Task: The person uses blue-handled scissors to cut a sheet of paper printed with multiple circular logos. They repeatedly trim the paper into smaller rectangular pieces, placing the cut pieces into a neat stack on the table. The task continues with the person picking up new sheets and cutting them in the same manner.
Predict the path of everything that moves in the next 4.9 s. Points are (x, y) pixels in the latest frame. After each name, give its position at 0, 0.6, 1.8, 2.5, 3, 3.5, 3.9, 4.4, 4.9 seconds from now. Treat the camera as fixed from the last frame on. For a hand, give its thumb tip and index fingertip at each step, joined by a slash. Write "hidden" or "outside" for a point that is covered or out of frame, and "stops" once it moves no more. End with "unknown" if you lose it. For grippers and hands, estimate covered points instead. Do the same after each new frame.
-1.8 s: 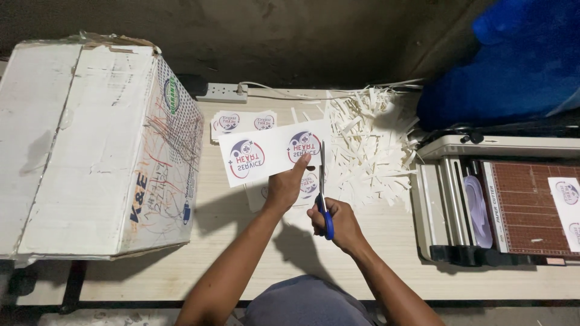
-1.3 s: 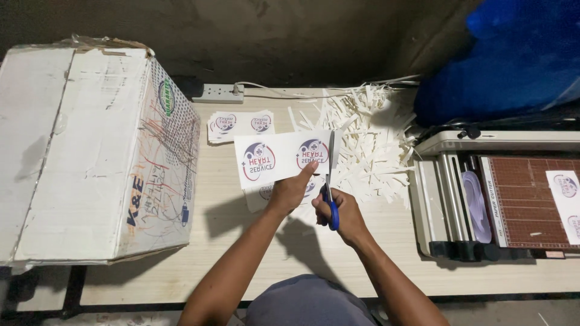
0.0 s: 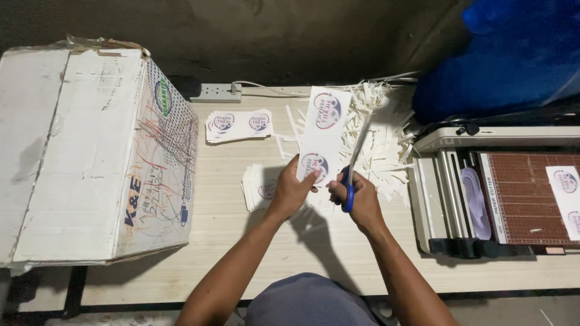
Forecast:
blue-handled scissors: (351, 168) (319, 197) (326, 187) (327, 185) (335, 181) (335, 181) (338, 173) (341, 172) (367, 162)
paper sheet with two round logos: (322, 138) (297, 115) (311, 126) (310, 127) (317, 139) (317, 141) (320, 147) (323, 152) (328, 162)
left hand: (320, 172)/(315, 158) (301, 150)/(297, 141) (311, 160)/(308, 148) (313, 162)/(310, 148) (319, 173)/(316, 160) (319, 175)/(316, 163) (319, 183)/(318, 173) (321, 190)/(322, 178) (326, 198)/(323, 187)
right hand: (331, 182)/(336, 184) (305, 215)/(309, 216) (311, 203)/(316, 208) (311, 201)/(318, 208) (318, 195)/(320, 199) (318, 195)/(323, 203) (319, 185)/(320, 191) (324, 183)/(323, 187) (348, 171)/(347, 178)

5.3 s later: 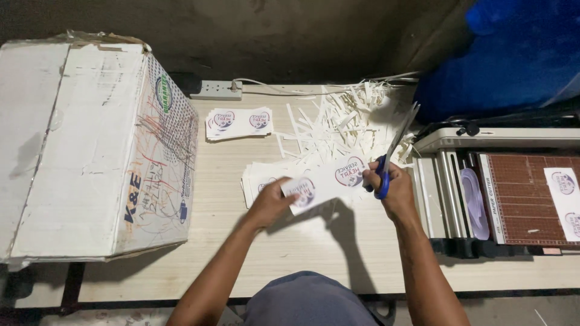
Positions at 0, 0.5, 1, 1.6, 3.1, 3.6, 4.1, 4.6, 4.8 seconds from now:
blue-handled scissors: (387, 159) (361, 183) (350, 195) (350, 194) (348, 195) (371, 167) (350, 166) (318, 192) (312, 195)
paper sheet with two round logos: (325, 183) (299, 181) (239, 130) (235, 122) stops
paper sheet with two round logos: hidden hidden (286, 183) (286, 183) (311, 168) (306, 166) (284, 168) (257, 154) (256, 152)
left hand: (301, 198)/(300, 184) (273, 190)/(275, 186) (220, 144)/(220, 140) (213, 132)/(203, 125) (302, 167)/(300, 166) (267, 166)/(266, 164) (299, 184)/(301, 179) (296, 158)/(296, 158) (297, 156)/(296, 157)
right hand: (365, 172)/(368, 168) (345, 192)/(348, 195) (343, 211)/(359, 211) (343, 209)/(359, 210) (343, 210)/(357, 206) (357, 174)/(353, 174) (331, 180)/(336, 178) (303, 212)/(306, 211) (299, 215)/(303, 215)

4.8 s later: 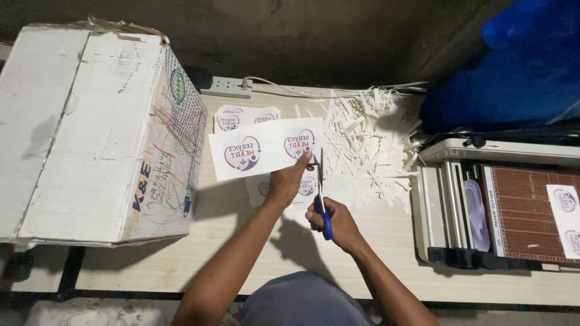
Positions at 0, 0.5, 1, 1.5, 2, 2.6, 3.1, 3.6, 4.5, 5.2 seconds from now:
blue-handled scissors: (321, 195) (323, 192) (330, 186) (333, 185) (358, 171) (326, 197) (320, 196) (321, 193) (326, 188) (331, 181)
paper sheet with two round logos: (268, 149) (271, 149) (280, 152) (285, 154) (311, 152) (295, 117) (300, 117) (302, 115) (309, 127) (314, 137)
left hand: (309, 155)/(307, 156) (313, 156)/(313, 163) (321, 165)/(317, 166) (325, 167)/(321, 169) (315, 192)/(315, 182) (301, 152)/(296, 141) (306, 153)/(299, 140) (308, 151)/(303, 138) (314, 162)/(310, 152) (317, 171)/(314, 159)
right hand: (307, 213)/(310, 214) (309, 207)/(314, 213) (314, 199)/(318, 205) (317, 198)/(322, 206) (337, 185)/(342, 184) (312, 215)/(314, 214) (307, 212)/(310, 216) (308, 210)/(312, 217) (312, 202)/(315, 207) (316, 194)/(318, 199)

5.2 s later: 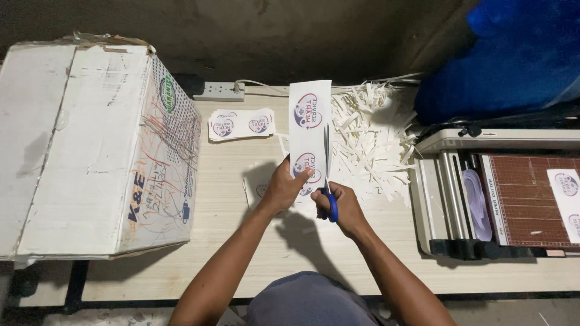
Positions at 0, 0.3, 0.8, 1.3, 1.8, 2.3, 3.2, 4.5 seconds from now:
blue-handled scissors: (327, 179) (327, 178) (332, 171) (333, 170) (341, 163) (342, 161) (362, 161) (319, 193)
paper sheet with two round logos: (308, 136) (307, 137) (314, 143) (314, 146) (322, 155) (323, 156) (314, 163) (270, 153)
left hand: (312, 170)/(309, 158) (312, 171)/(308, 161) (314, 178)/(312, 167) (314, 179)/(313, 169) (321, 190)/(320, 177) (323, 190)/(321, 175) (311, 185)/(305, 163) (305, 155)/(305, 158)
right hand: (312, 194)/(316, 198) (312, 192)/(317, 200) (315, 185)/(316, 191) (315, 183)/(315, 191) (325, 175)/(321, 173) (326, 174)/(326, 178) (341, 173)/(343, 177) (304, 211)/(309, 213)

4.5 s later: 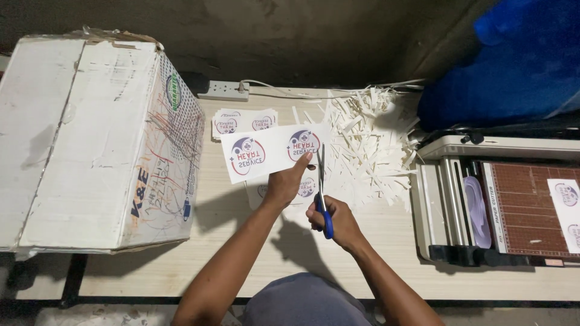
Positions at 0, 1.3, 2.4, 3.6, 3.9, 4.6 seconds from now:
blue-handled scissors: (322, 194) (330, 185) (333, 186) (323, 194) (324, 191) (327, 184)
paper sheet with two round logos: (275, 152) (286, 157) (299, 129) (301, 117) (305, 120) (310, 128)
left hand: (309, 155)/(309, 158) (319, 166)/(315, 166) (308, 158)/(304, 147) (310, 153)/(304, 141) (312, 155)/(308, 142) (316, 164)/(312, 153)
right hand: (307, 211)/(311, 214) (314, 199)/(319, 205) (318, 201)/(319, 202) (309, 209)/(314, 215) (309, 207)/(313, 212) (312, 199)/(317, 205)

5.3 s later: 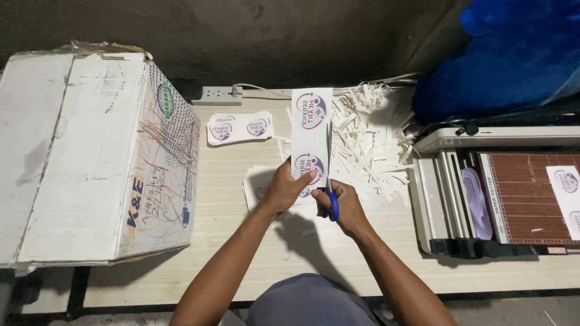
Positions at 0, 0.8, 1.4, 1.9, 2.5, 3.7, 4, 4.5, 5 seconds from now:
blue-handled scissors: (329, 178) (334, 172) (340, 166) (349, 164) (366, 170) (345, 201) (348, 200) (346, 198) (343, 197)
paper sheet with two round logos: (311, 139) (316, 147) (321, 154) (323, 160) (313, 179) (240, 133) (242, 127) stops
left hand: (315, 174)/(312, 163) (318, 182)/(317, 172) (321, 190)/(321, 177) (323, 194)/(321, 181) (282, 180)/(280, 170) (221, 136)/(211, 133) (253, 171)/(250, 164) (259, 192)/(245, 185) (264, 192)/(249, 189)
right hand: (314, 191)/(315, 197) (317, 183)/(317, 189) (322, 179)/(320, 179) (332, 175)/(331, 181) (347, 184)/(349, 185) (345, 217)/(358, 215) (350, 218)/(361, 214) (349, 216)/(358, 213) (347, 214)/(356, 212)

